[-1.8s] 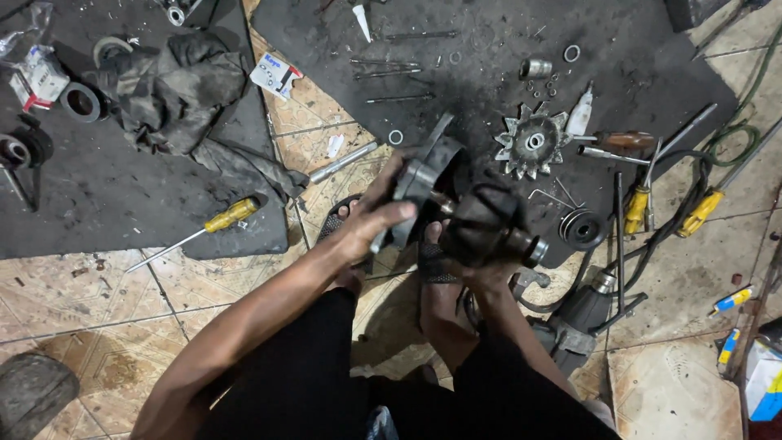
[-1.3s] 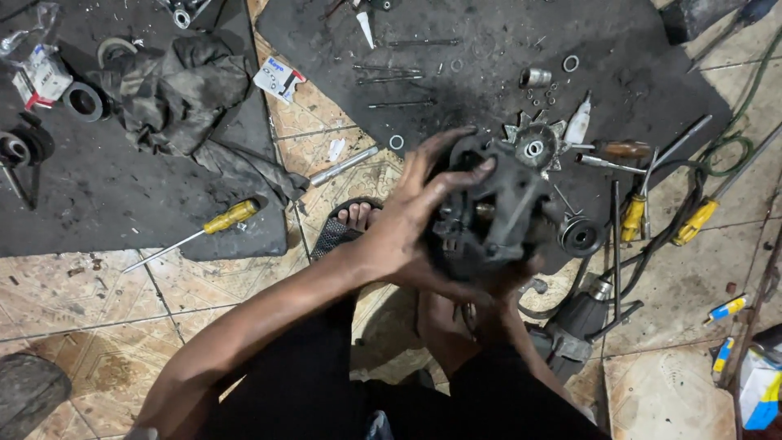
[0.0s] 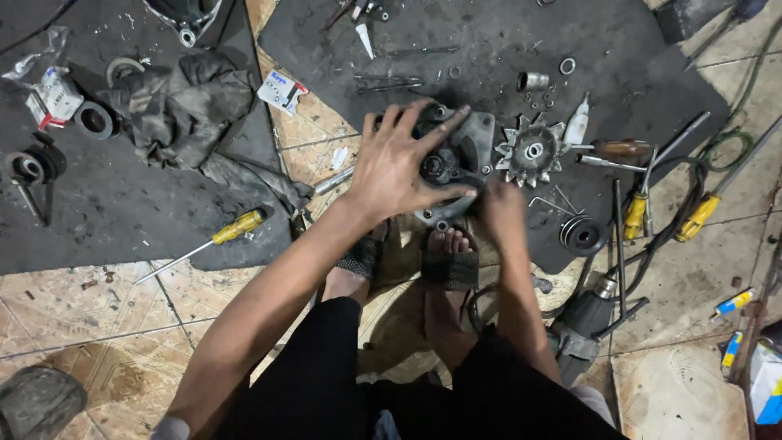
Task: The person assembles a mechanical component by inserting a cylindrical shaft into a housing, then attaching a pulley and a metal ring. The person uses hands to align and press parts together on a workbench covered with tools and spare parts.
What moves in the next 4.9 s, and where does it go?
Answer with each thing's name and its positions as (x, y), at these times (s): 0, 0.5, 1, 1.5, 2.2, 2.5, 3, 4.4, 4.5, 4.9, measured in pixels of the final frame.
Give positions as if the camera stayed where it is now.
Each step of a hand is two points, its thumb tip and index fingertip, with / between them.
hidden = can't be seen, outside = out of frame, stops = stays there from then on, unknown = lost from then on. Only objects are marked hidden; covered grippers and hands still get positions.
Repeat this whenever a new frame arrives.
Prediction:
gray metal alternator housing: (452, 161) (458, 167) (459, 170) (450, 160) (439, 167) (457, 200) (451, 209) (455, 193) (450, 181) (441, 184)
dark claw-pole rotor with shaft: (437, 165) (437, 165) (437, 165) (437, 165) (470, 187) (494, 219) (480, 229) (493, 215) (484, 202) (465, 202)
left hand: (471, 194)/(467, 113) (472, 199)/(481, 129) (470, 208)/(484, 131) (430, 227)/(444, 113) (442, 212)/(419, 152) (451, 252)/(443, 175) (425, 250)/(403, 200) (444, 221)/(422, 184) (438, 193)/(425, 195) (400, 177)/(410, 189)
right hand: (469, 195)/(473, 190) (501, 117)/(492, 118) (497, 125)/(499, 125) (488, 109)/(489, 116) (424, 208)/(473, 156) (441, 243)/(489, 189) (440, 243)/(485, 192) (445, 245)/(496, 190) (438, 239)/(484, 188) (440, 254)/(492, 187)

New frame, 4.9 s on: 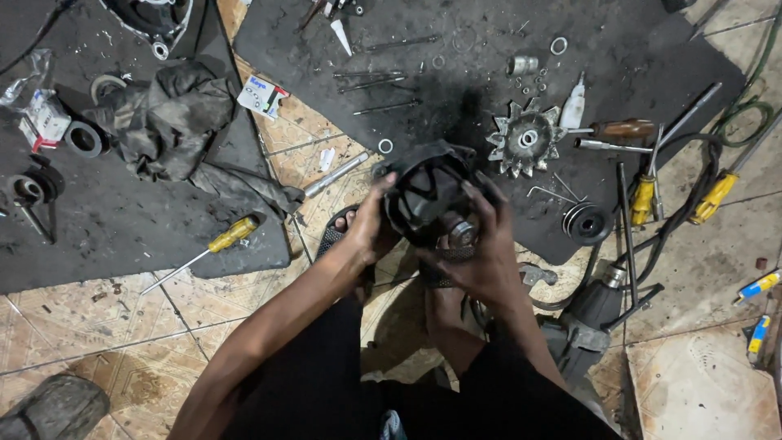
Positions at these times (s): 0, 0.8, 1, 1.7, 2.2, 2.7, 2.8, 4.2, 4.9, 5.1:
gray metal alternator housing: (422, 181) (434, 179) (445, 176) (442, 164) (439, 159) (408, 173) (395, 162) (383, 161) (378, 169) (387, 171)
dark claw-pole rotor with shaft: (434, 202) (450, 179) (457, 177) (440, 149) (432, 135) (404, 150) (396, 151) (390, 159) (369, 159) (369, 164)
left hand: (381, 175)/(398, 186) (396, 158)/(415, 172) (414, 198)/(379, 162) (444, 213)/(428, 115) (448, 169)/(428, 107) (406, 156)/(384, 135) (406, 164)/(383, 143) (382, 145)/(359, 138) (375, 147)/(357, 150) (377, 159)/(360, 165)
right hand: (419, 254)/(467, 184) (431, 204)/(484, 152) (437, 199)/(489, 151) (459, 161)/(466, 129) (482, 180)/(506, 142) (403, 212)/(472, 141) (403, 212)/(469, 141) (471, 179)/(498, 158) (558, 52)/(557, 29) (560, 56)/(565, 39)

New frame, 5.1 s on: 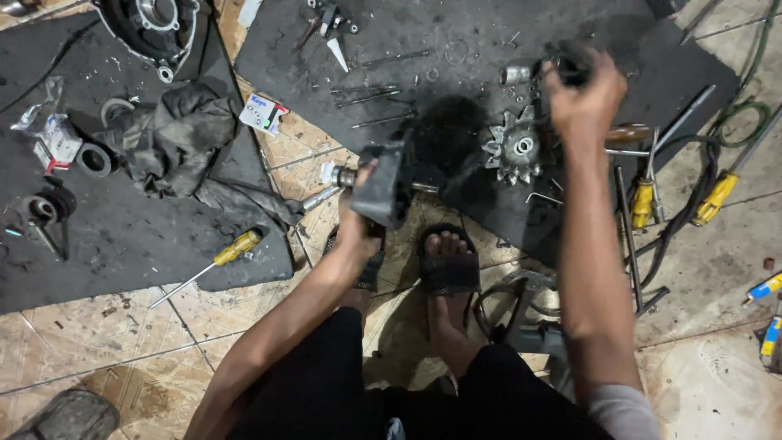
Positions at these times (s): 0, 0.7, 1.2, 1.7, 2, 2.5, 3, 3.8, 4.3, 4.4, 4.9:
gray metal alternator housing: (385, 183) (393, 185) (389, 185) (389, 186) (388, 187) (386, 186) (385, 186) (384, 189) (370, 184) (369, 182) (375, 186)
thin metal spacer ring: (550, 67) (444, 197) (431, 194) (431, 194) (429, 195) (430, 193) (434, 192) (534, 61) stops
left hand: (374, 172)/(359, 178) (379, 163)/(361, 181) (379, 160)/(364, 181) (381, 169)/(371, 181) (379, 166)/(369, 181) (380, 163)/(374, 177) (376, 167)/(373, 180) (370, 165)/(366, 183) (353, 160)/(367, 174) (354, 159)/(370, 173) (357, 165)/(380, 177)
right hand: (548, 67)/(553, 51) (443, 206)/(453, 192) (426, 205)/(440, 186) (424, 207)/(434, 193) (421, 207)/(433, 192) (421, 203)/(433, 189) (428, 208)/(440, 191) (397, 238)/(412, 164) (373, 233)/(401, 167) (371, 228)/(402, 166) (477, 173)/(522, 151)

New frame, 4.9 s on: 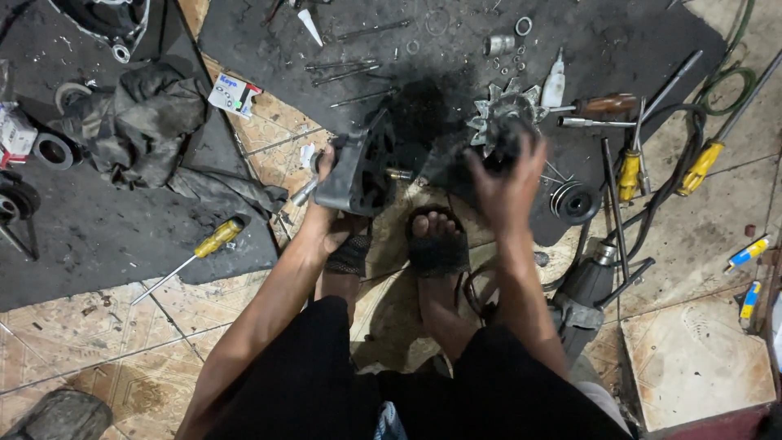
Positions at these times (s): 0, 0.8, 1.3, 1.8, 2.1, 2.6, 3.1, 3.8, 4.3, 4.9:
thick metal spacer ring: hidden (424, 178) (415, 187) (422, 177) (421, 170) (410, 177) (426, 181) (412, 176) (406, 177) (432, 173)
right hand: (464, 150)/(510, 125) (419, 182)/(430, 167) (413, 184)/(421, 174) (422, 177)/(427, 169) (416, 179)/(428, 169) (401, 189)/(414, 188) (428, 175)/(434, 175) (408, 183)/(415, 168) (392, 190)/(412, 168) (427, 182)/(439, 163)

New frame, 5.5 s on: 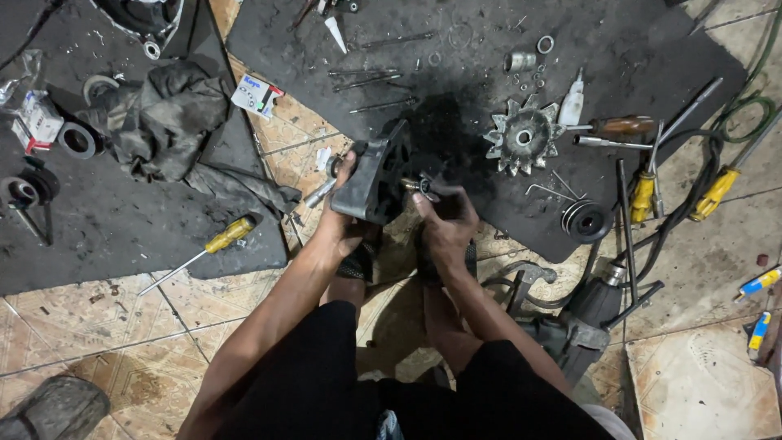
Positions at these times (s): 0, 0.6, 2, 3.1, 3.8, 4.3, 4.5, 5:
gray metal alternator housing: (373, 175) (373, 175) (371, 177) (370, 175) (373, 175) (367, 177) (367, 182) (360, 193)
dark claw-pole rotor with shaft: (357, 171) (356, 172) (356, 173) (354, 171) (356, 173) (352, 171) (349, 174) (355, 188)
thick metal spacer ring: (424, 185) (420, 188) (421, 190) (419, 187) (420, 185) (440, 183) (438, 189) (419, 207)
left hand: (352, 150)/(383, 168) (354, 146)/(385, 165) (355, 147)/(383, 165) (350, 158)/(380, 171) (350, 154)/(383, 173) (319, 180)/(360, 184) (309, 178)/(350, 183) (383, 246)/(385, 173)
right hand: (410, 196)/(429, 190) (404, 201)/(419, 177) (411, 202)/(415, 183) (413, 197)/(419, 180) (413, 195)/(419, 177) (437, 192)/(452, 171) (427, 196)/(446, 177) (415, 218)/(428, 200)

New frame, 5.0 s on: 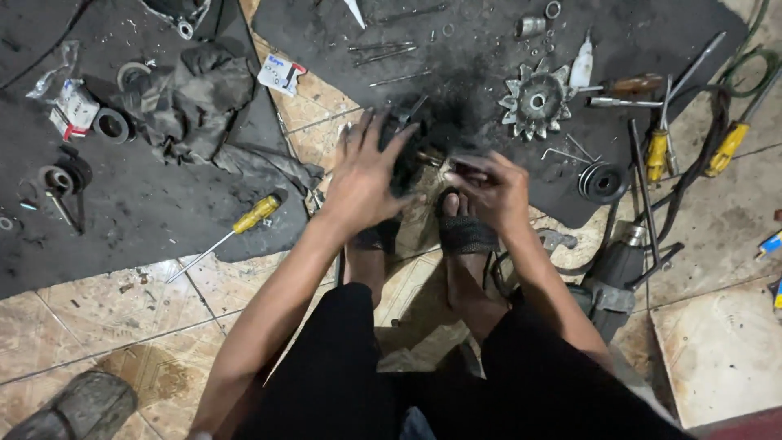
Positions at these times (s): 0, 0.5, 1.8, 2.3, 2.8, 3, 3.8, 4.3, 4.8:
gray metal alternator housing: (393, 149) (403, 144) (406, 143) (406, 143) (409, 142) (408, 140) stops
dark claw-pole rotor with shaft: (389, 144) (396, 149) (400, 150) (400, 147) (404, 148) (404, 145) (402, 146) (400, 145) hidden
thick metal spacer ring: (448, 164) (432, 161) (436, 161) (432, 160) (432, 159) (432, 156) hidden hidden hidden
silver toothed alternator fan: (536, 100) (536, 100) (536, 100) (536, 100) (536, 100) (536, 100) (536, 106) (528, 142) (439, 159)
left hand: (417, 203)/(417, 127) (419, 185)/(420, 137) (419, 185)/(423, 136) (418, 183)/(421, 136) (417, 183)/(424, 136) (420, 181)/(421, 134) (428, 164)/(420, 113) (424, 167)/(414, 119) (407, 132)/(399, 113)
right hand: (446, 175)/(457, 156) (431, 170)/(440, 154) (427, 165)/(436, 151) (422, 169)/(434, 153) (424, 173)/(435, 151) (421, 169)/(436, 147) (515, 142)/(566, 55) (545, 138)/(544, 144) (419, 189)/(431, 147)

